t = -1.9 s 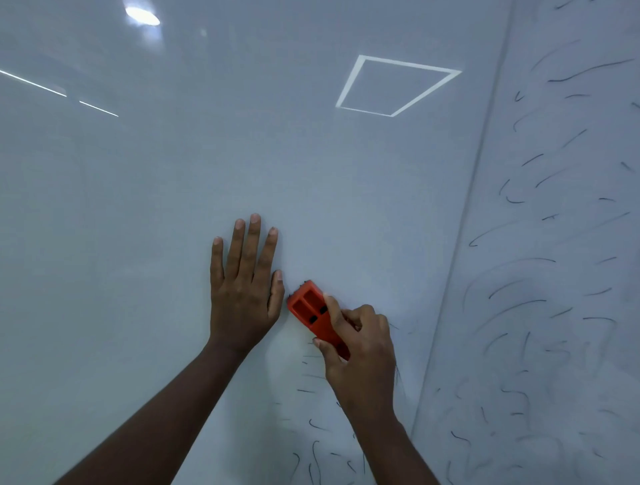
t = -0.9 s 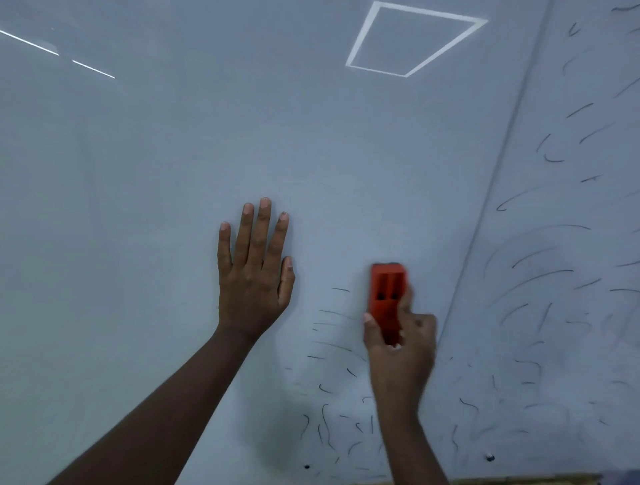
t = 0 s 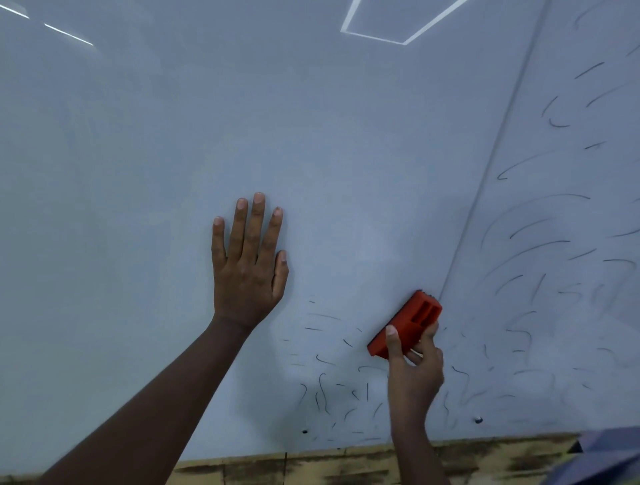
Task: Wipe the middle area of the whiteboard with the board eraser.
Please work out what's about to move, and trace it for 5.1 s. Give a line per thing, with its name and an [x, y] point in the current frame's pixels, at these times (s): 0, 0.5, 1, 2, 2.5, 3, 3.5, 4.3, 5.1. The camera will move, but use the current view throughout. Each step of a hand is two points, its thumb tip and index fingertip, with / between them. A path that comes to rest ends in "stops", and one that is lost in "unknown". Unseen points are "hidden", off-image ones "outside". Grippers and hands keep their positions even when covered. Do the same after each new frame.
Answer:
red board eraser: [405, 325] [293, 352] [405, 368] [305, 379] [322, 384] [318, 411] [344, 429] [267, 452] [337, 392]
left hand: [273, 248]/[264, 207] [274, 251]/[266, 212] [271, 280]/[264, 244] [270, 290]/[266, 256] [274, 309]/[266, 276] [276, 314]/[268, 281] [282, 330]/[274, 298] [284, 339]/[279, 307] [283, 341]/[278, 310]
right hand: [389, 329]/[434, 317] [285, 374]/[304, 331] [395, 370]/[433, 370] [309, 391]/[331, 355] [299, 396]/[341, 378] [310, 410]/[348, 411] [337, 428]/[364, 433] [255, 449]/[270, 452] [336, 388]/[371, 387]

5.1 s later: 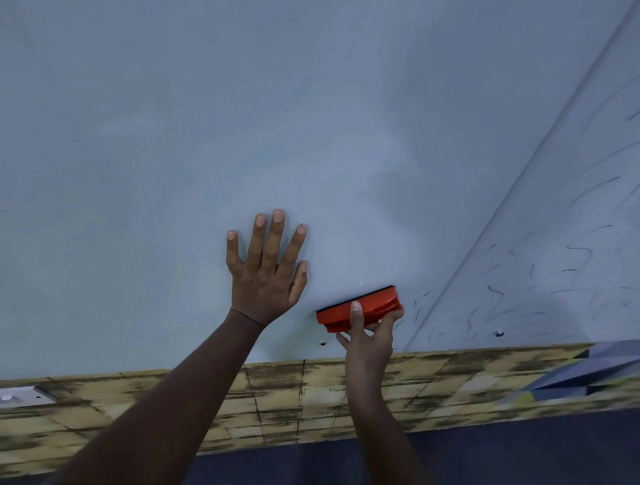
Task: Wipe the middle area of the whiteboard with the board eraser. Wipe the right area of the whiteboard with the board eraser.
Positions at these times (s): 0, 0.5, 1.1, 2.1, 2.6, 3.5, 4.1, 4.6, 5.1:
red board eraser: [359, 310] [373, 343] [397, 340] [427, 297] [386, 351] [402, 294] [239, 281] [208, 357] [250, 338]
left hand: [299, 259]/[292, 223] [300, 260]/[292, 224] [301, 263]/[294, 226] [302, 265]/[296, 230] [302, 267]/[297, 232] [307, 285]/[302, 252] [166, 333]/[162, 301] [107, 355]/[107, 316] [208, 337]/[215, 302]
right hand: [359, 307]/[396, 305] [376, 340]/[385, 339] [405, 332]/[410, 334] [424, 295]/[471, 295] [383, 346]/[399, 351] [398, 288]/[445, 289] [222, 293]/[242, 250] [214, 370]/[178, 347] [251, 349]/[247, 313]

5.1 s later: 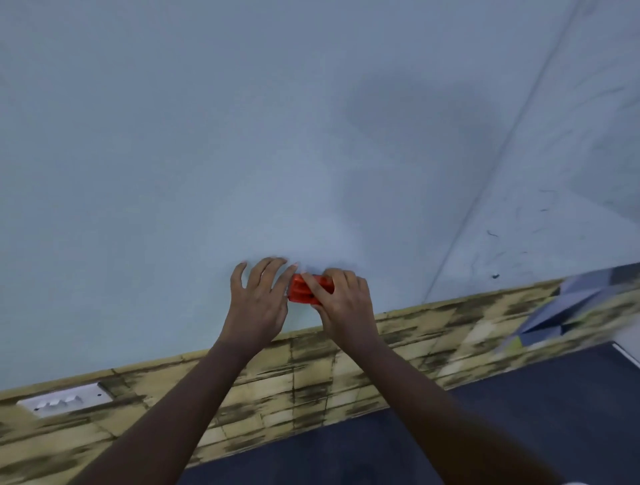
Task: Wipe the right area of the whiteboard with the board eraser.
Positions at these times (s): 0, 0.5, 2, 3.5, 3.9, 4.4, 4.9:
red board eraser: [318, 289] [484, 231] outside outside outside outside outside
left hand: [282, 294]/[287, 263] [402, 216]/[409, 176] outside outside outside outside outside
right hand: [319, 299]/[315, 268] [475, 247]/[485, 207] outside outside outside outside outside

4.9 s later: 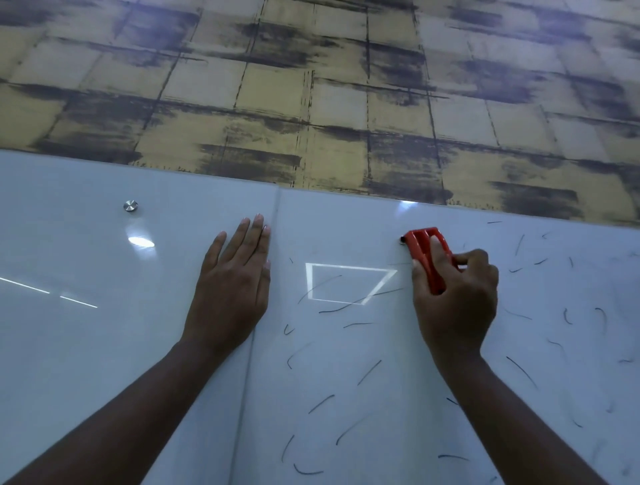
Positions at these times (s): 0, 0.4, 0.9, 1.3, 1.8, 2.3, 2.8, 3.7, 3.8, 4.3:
red board eraser: [434, 263] [373, 265] [310, 310] [381, 261] [318, 351] [461, 303] [308, 367] [317, 411] [303, 456] [458, 399]
left hand: [262, 263]/[260, 228] [263, 262]/[260, 228] [262, 270]/[257, 236] [257, 273]/[256, 239] [254, 277]/[252, 242] [248, 293]/[249, 256] [249, 304]/[246, 265] [239, 335]/[238, 292] [239, 338]/[237, 295] [233, 357]/[234, 313]
right hand: [423, 265]/[448, 243] [357, 268]/[380, 241] [299, 317]/[312, 279] [368, 267]/[392, 236] [308, 367]/[311, 322] [441, 305]/[473, 281] [291, 383]/[308, 334] [307, 429]/[314, 381] [294, 472]/[299, 421] [447, 406]/[468, 368]

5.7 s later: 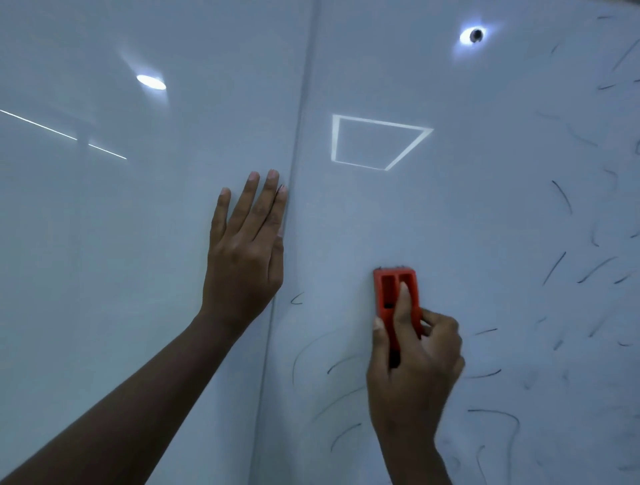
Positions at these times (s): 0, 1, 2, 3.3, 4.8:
red board eraser: [398, 313] [330, 310] [396, 431] outside outside
left hand: [268, 225]/[272, 185] [265, 251]/[266, 212] [262, 309]/[261, 271] [249, 415]/[241, 375] [245, 449]/[239, 407]
right hand: [378, 321]/[402, 286] [318, 337]/[329, 294] [372, 432]/[405, 403] outside outside

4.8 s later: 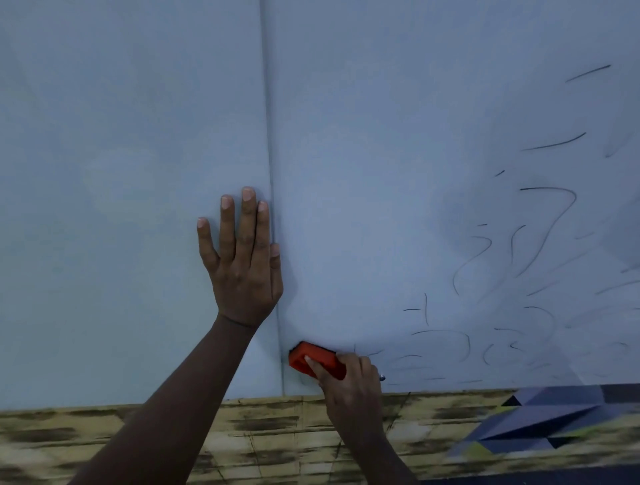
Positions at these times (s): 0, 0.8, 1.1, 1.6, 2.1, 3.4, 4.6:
red board eraser: [320, 363] [304, 352] [309, 380] [320, 394] [377, 336] [429, 356] [399, 370]
left hand: [265, 242]/[247, 202] [266, 245]/[250, 207] [267, 246]/[251, 206] [267, 247]/[252, 208] [280, 254]/[253, 211] [307, 258]/[271, 224] [350, 292]/[331, 259]
right hand: [324, 376]/[315, 348] [317, 358]/[307, 337] [318, 389]/[299, 372] [324, 404]/[309, 394] [369, 352]/[377, 328] [415, 363]/[455, 358] [390, 363]/[400, 367]

